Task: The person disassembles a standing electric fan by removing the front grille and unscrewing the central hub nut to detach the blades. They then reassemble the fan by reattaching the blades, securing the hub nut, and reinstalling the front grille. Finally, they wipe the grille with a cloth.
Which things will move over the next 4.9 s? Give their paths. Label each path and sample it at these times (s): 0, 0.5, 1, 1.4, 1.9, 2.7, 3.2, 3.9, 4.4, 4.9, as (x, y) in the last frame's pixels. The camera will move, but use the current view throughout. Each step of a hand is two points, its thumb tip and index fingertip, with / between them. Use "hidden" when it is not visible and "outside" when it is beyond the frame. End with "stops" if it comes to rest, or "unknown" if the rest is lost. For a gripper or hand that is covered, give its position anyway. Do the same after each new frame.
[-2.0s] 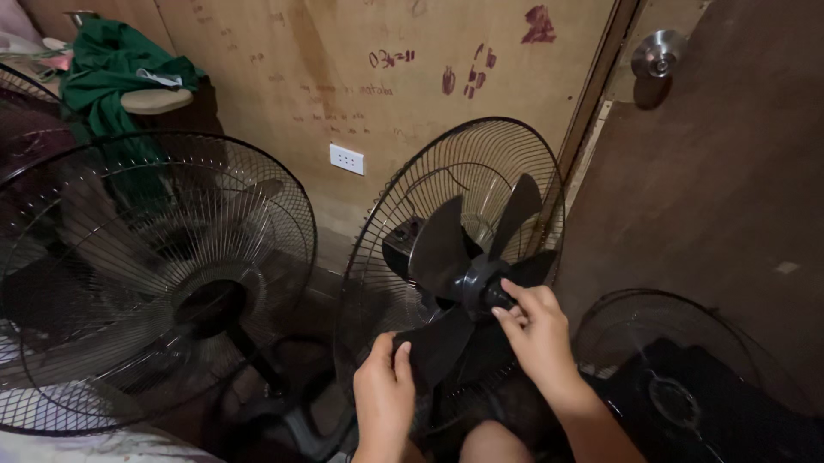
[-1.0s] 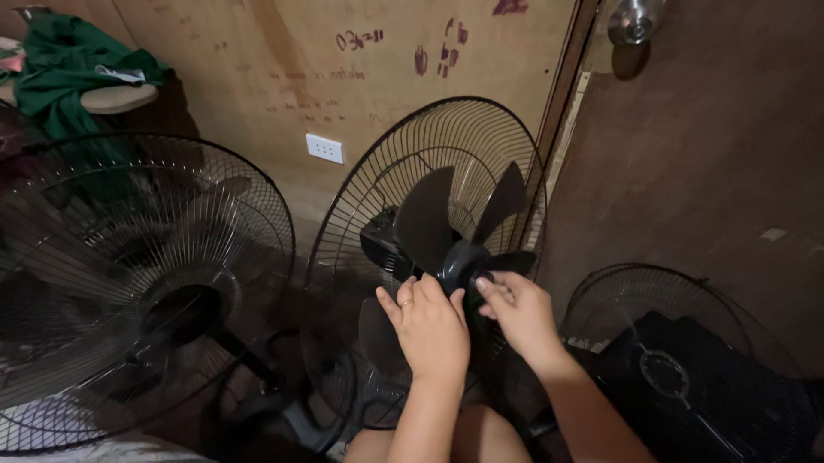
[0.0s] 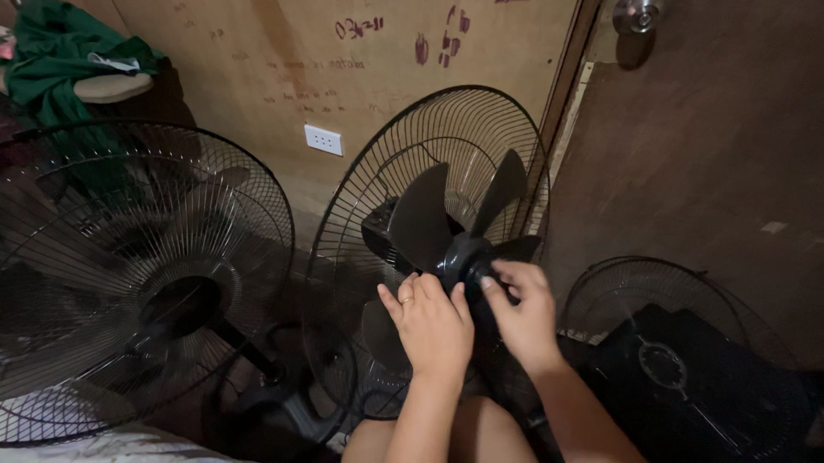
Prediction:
left hand: (459, 288)/(432, 283) (445, 290)/(433, 288) (447, 293)/(434, 291) (448, 295)/(435, 294) (447, 301)/(433, 300) (449, 307)/(438, 306) (450, 310)/(436, 310) (449, 312)/(435, 313) (449, 310)/(436, 311) (442, 314)/(434, 305)
right hand: (489, 284)/(495, 266) (495, 273)/(502, 259) (482, 279)/(487, 273) (483, 275)/(486, 274) (476, 278)/(489, 265) (492, 273)/(485, 284) (480, 277)/(486, 285) (494, 275)/(507, 268) (499, 277)/(496, 279) (469, 299)/(482, 271)

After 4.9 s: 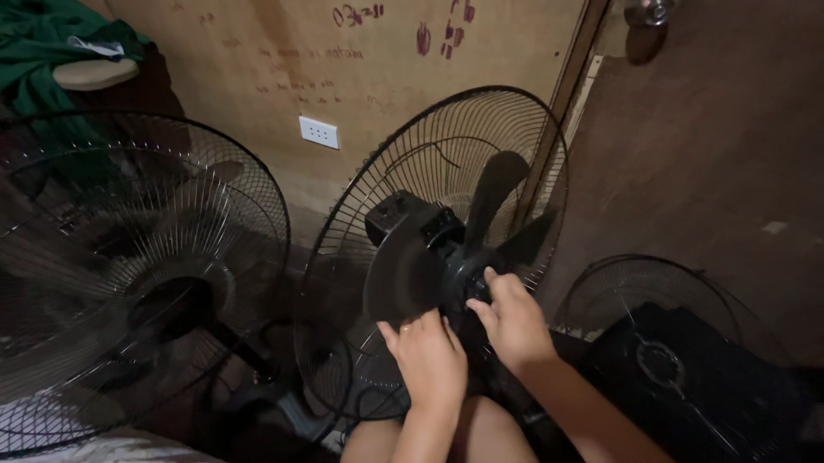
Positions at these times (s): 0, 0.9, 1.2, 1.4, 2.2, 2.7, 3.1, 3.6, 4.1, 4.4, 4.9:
left hand: (445, 322)/(437, 312) (443, 313)/(441, 321) (442, 315)/(440, 326) (444, 335)/(434, 333) (377, 316)/(382, 331) (371, 335)/(381, 335) (375, 349)/(390, 348) (376, 356)/(393, 356) (380, 360)/(402, 372) (389, 371)/(412, 378) (447, 393)/(465, 393)
right hand: (473, 306)/(487, 277) (471, 293)/(485, 280) (470, 301)/(483, 278) (471, 307)/(488, 282) (418, 409)/(406, 338) (481, 315)/(503, 268) (458, 291)/(467, 234) (487, 324)/(517, 278) (446, 363)/(483, 304) (468, 364)/(483, 312) (546, 375)/(560, 382)

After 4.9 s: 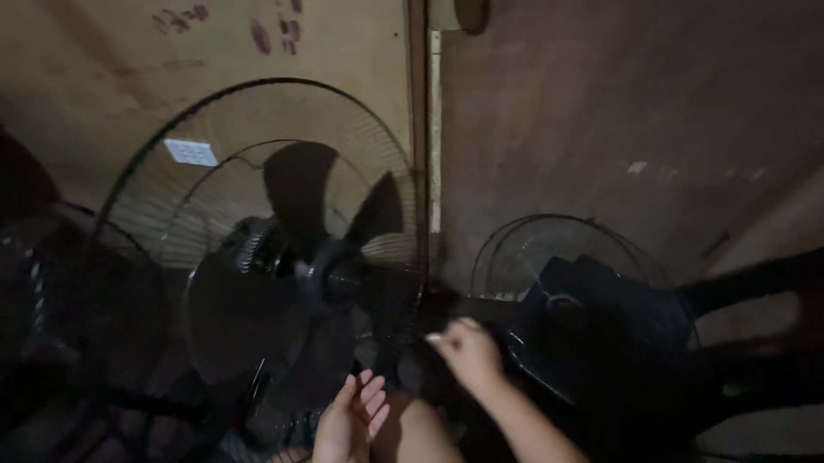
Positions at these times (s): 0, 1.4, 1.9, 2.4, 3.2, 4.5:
round black wire front grille: (566, 313) (589, 254) (466, 316) (413, 283) (372, 288) (424, 313)
left hand: (349, 379)/(370, 374) (376, 341)/(375, 312) (225, 428)/(112, 421) (230, 405)/(113, 422) (132, 354)/(46, 354) (33, 400)/(47, 363)
right hand: (432, 338)/(447, 341) outside/(811, 188) (661, 101)/(649, 111) (498, 88)/(486, 94) (434, 114)/(425, 127) (519, 81)/(512, 99)

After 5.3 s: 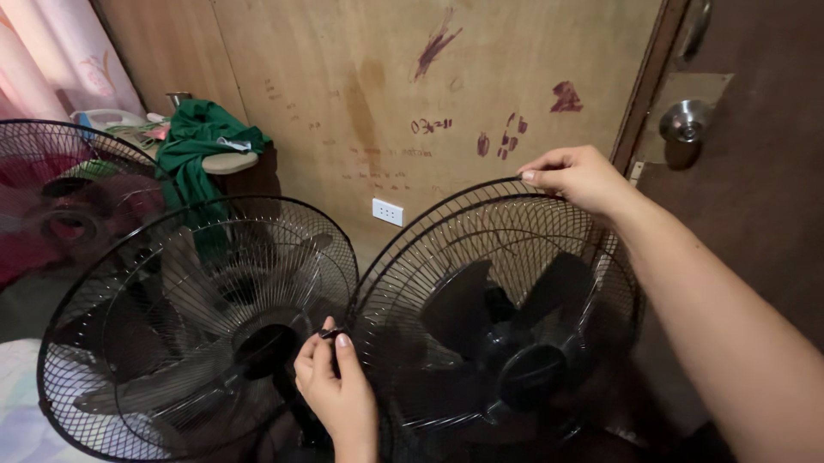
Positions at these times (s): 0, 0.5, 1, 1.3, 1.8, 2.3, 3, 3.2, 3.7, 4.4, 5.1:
round black wire front grille: (530, 374) (564, 382) (544, 379) (541, 378) (532, 373) (524, 377) (508, 390) stops
left hand: (344, 339)/(333, 326) (350, 348)/(355, 348) (346, 347)/(344, 336) (349, 344)/(341, 329) (343, 345)/(352, 349) (341, 349)/(338, 353) (323, 337)/(327, 346) (322, 338)/(326, 347) (323, 341)/(328, 354) (341, 352)/(314, 349) (334, 346)/(327, 345)
right hand: (527, 178)/(522, 174) (543, 172)/(536, 168) (532, 187)/(531, 183) (527, 190)/(524, 185) (516, 191)/(515, 190) (528, 200)/(527, 192) (665, 305)/(658, 308) (650, 308)/(639, 303) (645, 304)/(648, 292) (655, 308)/(651, 305) (653, 308)/(650, 303)

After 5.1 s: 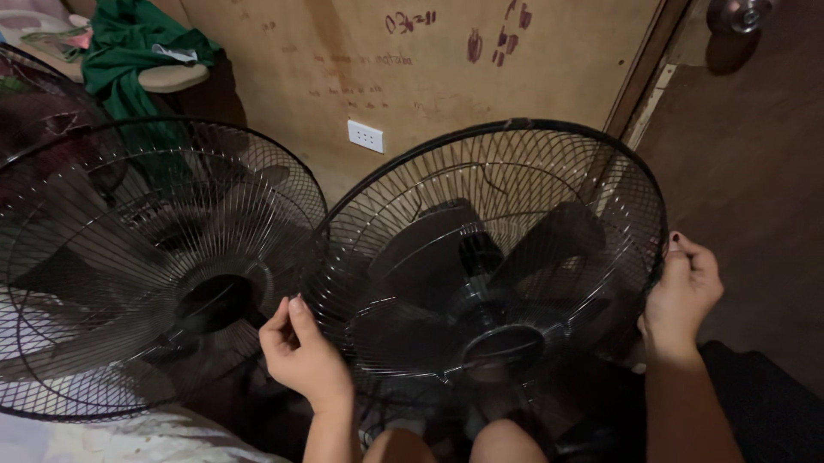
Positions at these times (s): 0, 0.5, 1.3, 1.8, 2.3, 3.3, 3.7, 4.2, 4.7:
round black wire front grille: (502, 347) (486, 347) (463, 351) (460, 356) (459, 356) (449, 349) (445, 344) (448, 345) (445, 338)
left hand: (297, 306)/(291, 304) (291, 305)/(262, 297) (674, 235)/(663, 212) (670, 230)/(661, 211) (667, 239)/(659, 221) (655, 219)/(650, 207) (653, 219)/(650, 204) (662, 221)/(651, 201) (616, 315)/(652, 214)
right hand: (676, 246)/(672, 239) (665, 266)/(653, 246) (680, 295)/(679, 277) (663, 287)/(667, 265) (675, 275)/(671, 274) (673, 271)/(657, 283) (671, 278)/(648, 280) (573, 364)/(661, 296) (592, 349)/(652, 277)

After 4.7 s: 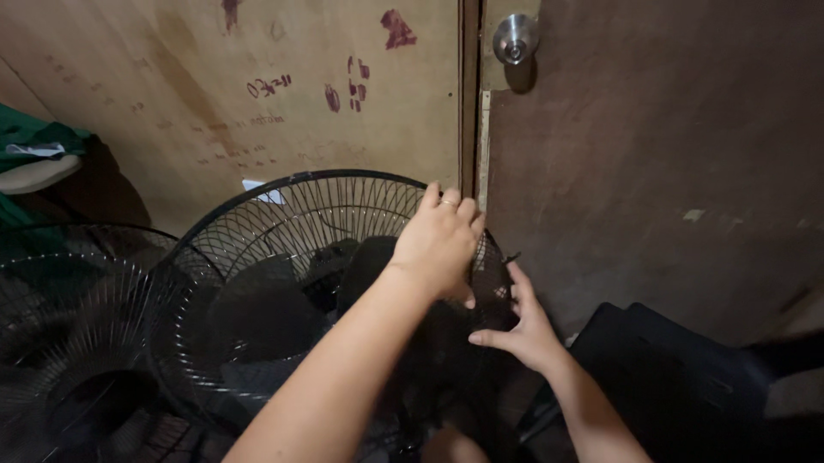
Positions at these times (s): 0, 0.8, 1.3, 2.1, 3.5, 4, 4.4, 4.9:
black fan blade assembly: (332, 334) (332, 334) (332, 334) (332, 334) (274, 358) (261, 363) (258, 356) (256, 363)
round black wire front grille: (335, 365) (337, 359) (336, 357) (338, 352) (262, 388) (255, 383) (254, 376) (260, 377)
black standing fan with rear grille: (332, 291) (332, 291) (332, 291) (332, 291) (315, 330) (312, 330) stops
left hand: (466, 305)/(473, 214) (473, 293)/(473, 212) (471, 291)/(473, 215) (482, 282)/(479, 217) (410, 304)/(390, 285) (403, 298)/(372, 265) (406, 283)/(380, 258) (415, 272)/(388, 246)
right hand: (475, 338)/(512, 263) (492, 297)/(521, 250) (491, 296)/(512, 243) (496, 262)/(509, 240) (478, 372)/(433, 323) (466, 384)/(432, 321) (468, 370)/(437, 327) (470, 364)/(433, 308)

